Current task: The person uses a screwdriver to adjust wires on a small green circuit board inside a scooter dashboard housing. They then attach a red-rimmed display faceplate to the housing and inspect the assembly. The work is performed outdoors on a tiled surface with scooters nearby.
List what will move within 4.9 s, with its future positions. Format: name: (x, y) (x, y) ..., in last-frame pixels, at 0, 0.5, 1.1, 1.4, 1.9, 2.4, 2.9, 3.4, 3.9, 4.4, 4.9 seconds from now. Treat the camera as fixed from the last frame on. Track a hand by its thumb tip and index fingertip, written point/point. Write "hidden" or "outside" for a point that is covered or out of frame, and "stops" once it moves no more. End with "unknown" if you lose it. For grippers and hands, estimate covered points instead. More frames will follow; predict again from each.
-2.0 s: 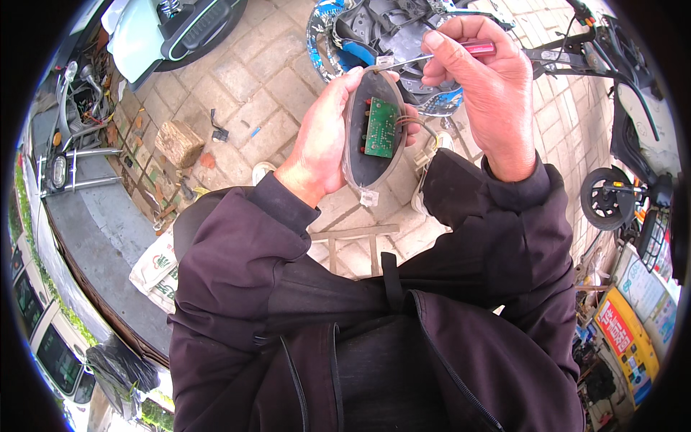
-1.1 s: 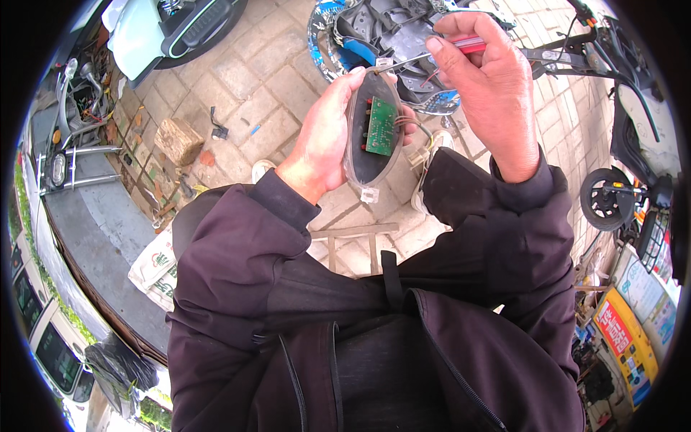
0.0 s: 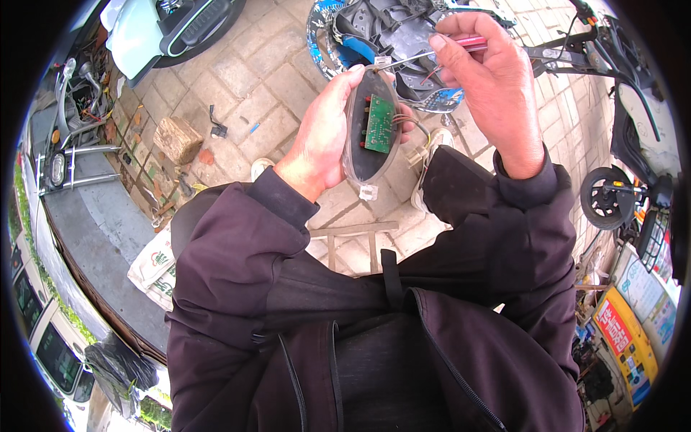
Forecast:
red-handled screwdriver: (432, 53) (436, 51) (441, 52) (446, 48) (459, 52) (407, 54) (393, 63) (403, 64) (400, 95) (397, 120) hidden
red-rimmed display faceplate with green circuit board: (374, 124) (374, 123) (373, 122) (363, 112) (308, 73) (277, 66) (270, 66) (267, 64) (337, 89) (359, 109) (417, 59)
clear oval plastic dashboard cover: (371, 129) (372, 127) (371, 126) (362, 115) (308, 77) (283, 72) (275, 72) (272, 70) (337, 93) (354, 113) (361, 110)
left hand: (354, 70)/(396, 81) (353, 69)/(396, 79) (352, 65)/(395, 79) (335, 58)/(391, 72) (272, 33)/(344, 25) (257, 28)/(328, 7) (257, 30)/(307, 11) (250, 33)/(303, 8) (289, 40)/(355, 35) (327, 51)/(382, 58) (323, 49)/(389, 65)
right hand: (431, 45)/(440, 28) (439, 46)/(441, 26) (453, 46)/(448, 20) (463, 41)/(457, 19) (489, 44)/(468, 16) (422, 46)/(422, 37) (402, 54)/(420, 49) (414, 62)/(435, 63) (402, 75)/(403, 70) (368, 138)/(369, 75) (461, 43)/(410, 57)

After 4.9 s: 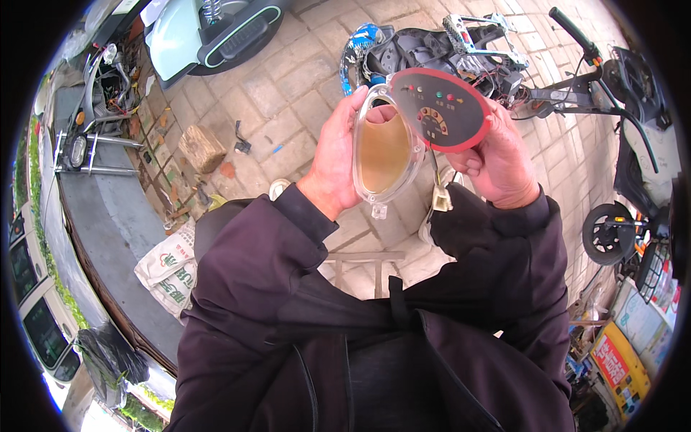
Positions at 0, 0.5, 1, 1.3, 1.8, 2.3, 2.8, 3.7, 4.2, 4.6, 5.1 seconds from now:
red-rimmed display faceplate with green circuit board: (438, 109) (468, 100) (482, 88) (500, 80) (459, 79) (460, 82) (459, 78) (434, 73) (420, 107) (450, 140) (431, 125)
clear oval plastic dashboard cover: (385, 147) (379, 142) (379, 138) (381, 137) (376, 154) (374, 153) (347, 133) (160, 359) hidden hidden hidden
left hand: (358, 89)/(413, 109) (347, 82)/(407, 111) (346, 80)/(408, 103) (340, 86)/(404, 101) (352, 99)/(407, 126) (353, 104)/(387, 128) (326, 89)/(352, 92) (161, 372)/(165, 370) (164, 364)/(160, 359) (299, 101)/(355, 119) (369, 115)/(390, 122)
right hand: (476, 99)/(433, 106) (526, 102)/(456, 109) (530, 93)/(473, 105) (536, 88)/(489, 99) (501, 76)/(470, 121) (496, 79)/(465, 119) (491, 79)/(454, 96) (461, 72)/(445, 96) (452, 118)/(411, 135) (490, 128)/(432, 161) (477, 115)/(427, 140)

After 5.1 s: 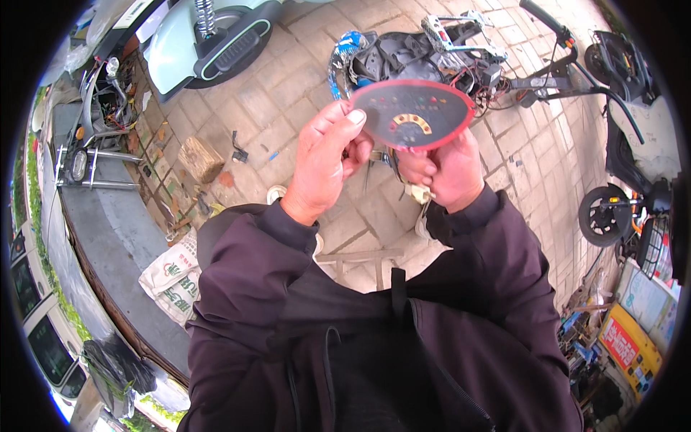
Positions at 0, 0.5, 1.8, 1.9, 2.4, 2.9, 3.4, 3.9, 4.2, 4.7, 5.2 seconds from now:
red-handled screwdriver: hidden (441, 127) (429, 144) (429, 145) (429, 144) (425, 145) (424, 149) stops
red-rimmed display faceplate with green circuit board: (410, 113) (381, 97) (373, 95) (373, 95) (373, 95) (373, 95) (372, 95) (371, 95) (369, 98) stops
left hand: (354, 109)/(374, 114) (347, 102)/(350, 107) (341, 102)/(345, 91) (342, 103)/(345, 93) (346, 107)/(346, 98) (346, 107)/(345, 102) (339, 103)/(345, 99) (344, 101)/(342, 105) (346, 97)/(341, 102) (343, 96)/(341, 103) (339, 94)/(340, 103)
right hand: (452, 101)/(408, 127) (450, 89)/(410, 98) (413, 106)/(409, 103) (412, 105)/(410, 105) (411, 105)/(410, 106) (415, 101)/(411, 103) (413, 103)/(409, 107) (411, 105)/(409, 108) (409, 106)/(405, 108) (407, 107)/(405, 112) (405, 108)/(404, 114)

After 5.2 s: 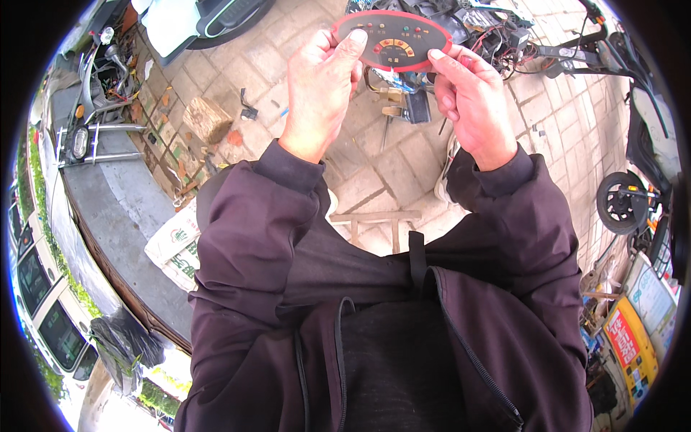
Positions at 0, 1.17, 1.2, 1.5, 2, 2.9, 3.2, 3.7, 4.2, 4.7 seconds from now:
left hand: (361, 34)/(361, 45) (371, 35)/(364, 35) (371, 34)/(365, 33) (353, 34)/(364, 41) (357, 28)/(366, 42) (326, 26)/(353, 47) (310, 21)/(326, 25) (355, 30)/(355, 51) (363, 34)/(367, 44) (367, 43)/(373, 42)

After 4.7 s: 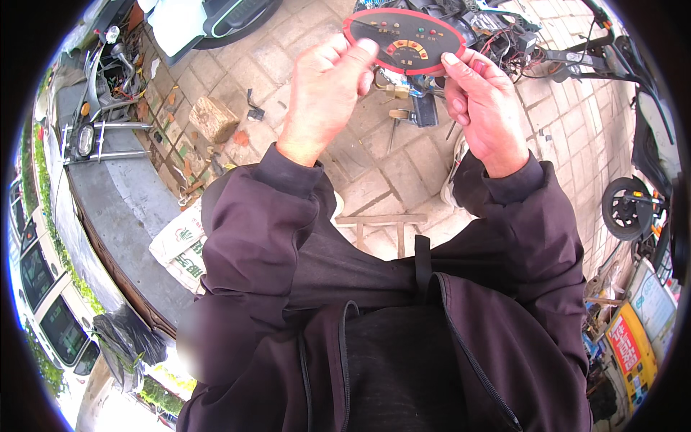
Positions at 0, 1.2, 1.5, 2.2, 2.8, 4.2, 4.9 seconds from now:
red-handled screwdriver: (461, 106) (468, 83) (469, 83) (462, 101) stops
red-rimmed display faceplate with green circuit board: (405, 41) (390, 68) (392, 74) (402, 55) (400, 49) stops
left hand: (376, 46)/(381, 44) (376, 41)/(359, 54) (378, 57)/(366, 65) (334, 28)/(347, 37) (355, 33)/(360, 43) stops
right hand: (449, 57)/(446, 65) (436, 68)/(433, 74) (438, 71)/(435, 73) (451, 58)/(453, 67) (444, 58)/(446, 70) stops

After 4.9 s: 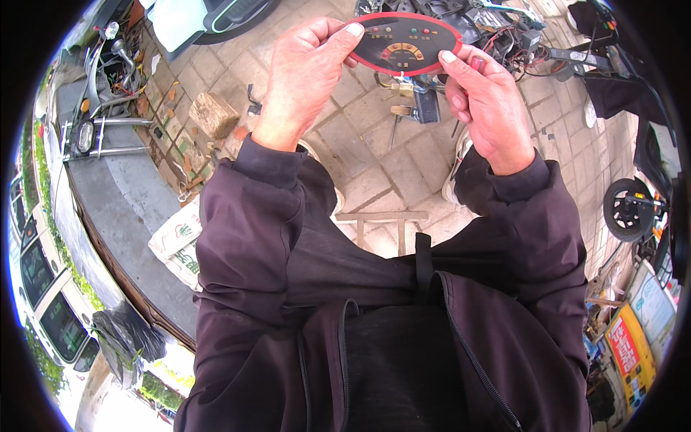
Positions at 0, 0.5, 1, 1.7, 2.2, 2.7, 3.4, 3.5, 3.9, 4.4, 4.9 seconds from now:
red-handled screwdriver: (466, 97) (465, 99) (464, 99) (463, 99) (463, 100) (466, 101) (477, 72) (488, 73) (487, 88) stops
left hand: (361, 29)/(362, 36) (362, 29)/(360, 37) (361, 30)/(362, 38) (358, 31)/(363, 38) (363, 36)/(361, 42) (367, 37)/(363, 43) (371, 44)/(372, 44) stops
right hand: (444, 53)/(448, 66) (442, 55)/(446, 65) (444, 55)/(439, 61) (444, 55)/(443, 64) (443, 54)/(446, 65) (441, 55)/(441, 60) (443, 48)/(441, 39) (456, 47)/(450, 38) (472, 40)/(462, 46) stops

